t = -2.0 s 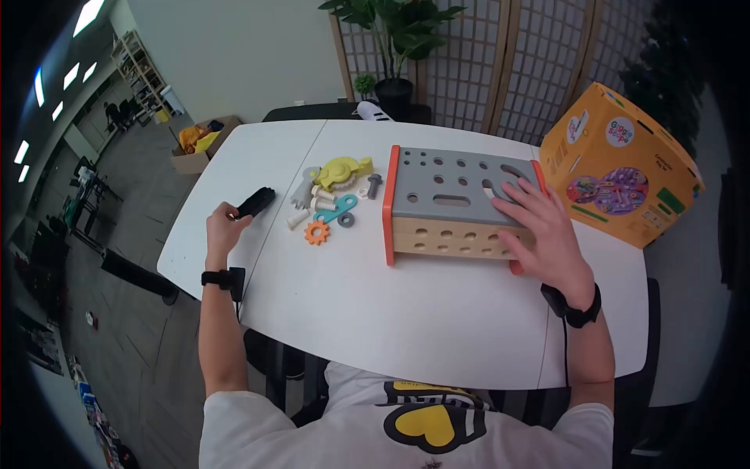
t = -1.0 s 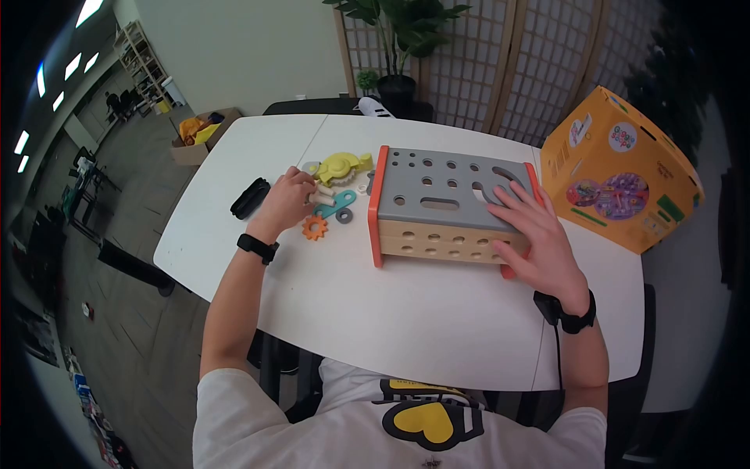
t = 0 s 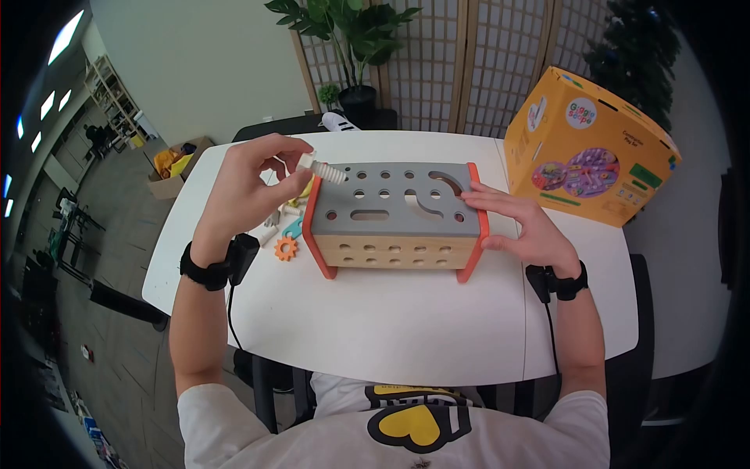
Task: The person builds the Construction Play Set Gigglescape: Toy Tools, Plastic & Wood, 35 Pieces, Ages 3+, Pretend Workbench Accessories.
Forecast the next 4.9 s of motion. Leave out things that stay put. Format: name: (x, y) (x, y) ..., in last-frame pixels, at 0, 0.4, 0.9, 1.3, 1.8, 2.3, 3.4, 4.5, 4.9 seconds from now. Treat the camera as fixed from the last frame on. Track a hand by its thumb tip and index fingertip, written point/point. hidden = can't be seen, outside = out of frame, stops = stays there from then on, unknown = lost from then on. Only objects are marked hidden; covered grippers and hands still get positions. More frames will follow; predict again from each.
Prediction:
wooden toy toolbox with orange ends: (395, 217) (401, 230) (404, 243) stops
white toy bolt: (321, 169) (422, 187) (459, 214) (460, 211) (456, 216) (456, 217) hidden hidden (461, 216)
left hand: (306, 174)/(308, 155) (423, 188)/(412, 169) (465, 205)/(464, 191) (453, 203)/(467, 197) (459, 202)/(459, 192) (465, 196)/(466, 188) (463, 201)/(459, 198) (466, 204)/(468, 202) (456, 213)/(466, 207)

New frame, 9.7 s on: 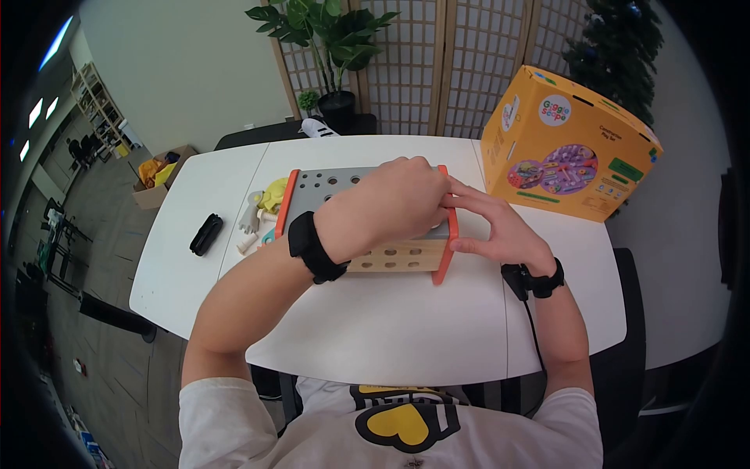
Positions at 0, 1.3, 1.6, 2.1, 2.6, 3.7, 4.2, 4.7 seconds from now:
wooden toy toolbox with orange ends: (382, 245) (382, 245) (382, 245) (382, 245) (394, 220) (392, 215) (394, 213) (401, 212)
white toy bolt: hidden (429, 222) (430, 222) (432, 222) (461, 226) stops
left hand: (428, 209)/(433, 206) (412, 219)/(432, 219) (430, 219)/(444, 207) (425, 223)/(430, 218) (322, 186)/(335, 180) (258, 214)/(264, 214) (269, 216)/(269, 216) (316, 203)/(314, 198)
right hand: (450, 250)/(439, 201) (450, 250)/(441, 202) (450, 250)/(441, 203) (450, 251)/(443, 205) (483, 260)/(481, 210) (472, 268)/(489, 222) stops

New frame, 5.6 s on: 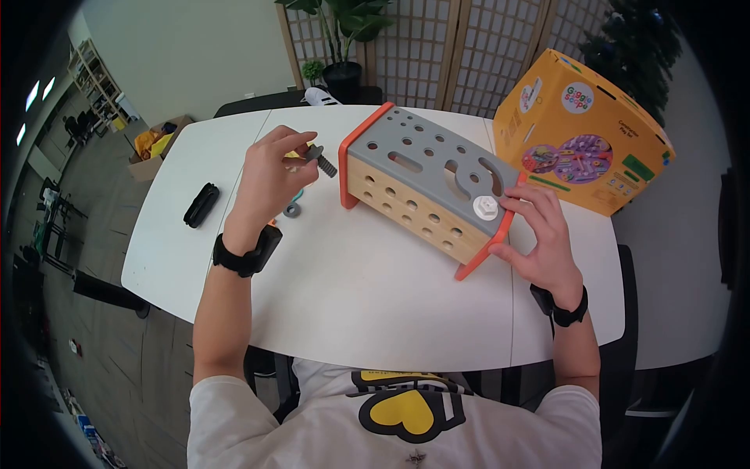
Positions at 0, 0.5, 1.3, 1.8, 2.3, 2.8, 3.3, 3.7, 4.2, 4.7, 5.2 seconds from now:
wooden toy toolbox with orange ends: (427, 188) (427, 187) (429, 179) (440, 196) (451, 190) (445, 195) (440, 210) (430, 209) (427, 211) (421, 220) (417, 220)
gray toy bolt: (321, 159) (402, 227) (438, 223) (377, 208) stops
left hand: (311, 163)/(317, 139) (396, 244)/(397, 228) (433, 236)/(439, 209) (386, 246)/(396, 213) (365, 213)/(405, 214) (355, 225)/(383, 194) (354, 229)/(362, 187) (346, 221)/(351, 189) (361, 262)/(352, 251) (331, 272)/(338, 255) (282, 216)/(296, 208)
right hand: (489, 251)/(506, 207) (489, 251)/(507, 207) (495, 245)/(505, 206) (524, 239)/(518, 190) (513, 242)/(508, 215) (520, 231)/(518, 181) (517, 216)/(516, 172) (520, 191)/(519, 150) (482, 130)/(474, 119) (428, 126)/(417, 121) (429, 138)/(414, 123)

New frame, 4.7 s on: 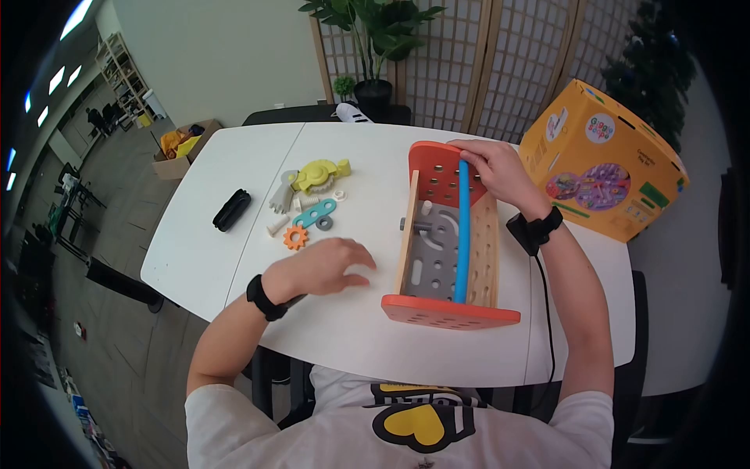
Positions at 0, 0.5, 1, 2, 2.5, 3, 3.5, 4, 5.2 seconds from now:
gray toy nut: (325, 223) (325, 229) (328, 233) (455, 184) (451, 211) (429, 222) stops
left hand: (362, 285)/(369, 269) (315, 228)/(328, 221) (325, 242)/(333, 230) (417, 188)/(416, 180) (412, 220)/(392, 224) stops
right hand: (463, 152)/(452, 146) (466, 164)/(452, 149) (450, 205)/(437, 184) (457, 196)/(457, 171) (455, 204)/(454, 202) (435, 227)/(439, 222) (427, 223)/(430, 222) (427, 220)/(433, 242) (427, 211)/(429, 226)

